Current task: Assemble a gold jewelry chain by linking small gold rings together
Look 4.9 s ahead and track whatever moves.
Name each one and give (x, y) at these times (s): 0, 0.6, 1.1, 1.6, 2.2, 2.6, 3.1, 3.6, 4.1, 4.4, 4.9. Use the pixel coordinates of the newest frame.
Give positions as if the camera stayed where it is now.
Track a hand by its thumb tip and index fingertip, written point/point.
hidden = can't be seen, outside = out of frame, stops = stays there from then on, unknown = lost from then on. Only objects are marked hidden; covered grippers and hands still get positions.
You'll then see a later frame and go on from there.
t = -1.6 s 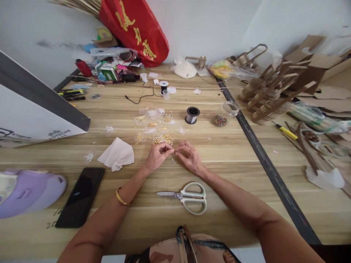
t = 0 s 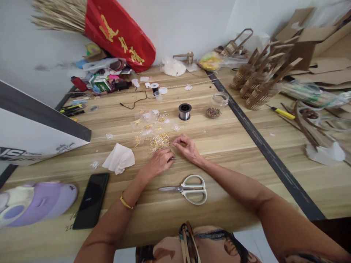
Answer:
left hand: (173, 161)/(174, 162) (173, 159)/(173, 163) (169, 149)/(169, 150) (168, 148)/(168, 147) (169, 148)/(169, 148) (169, 149)/(170, 148) (168, 148)/(168, 147) (169, 149)/(170, 148) stops

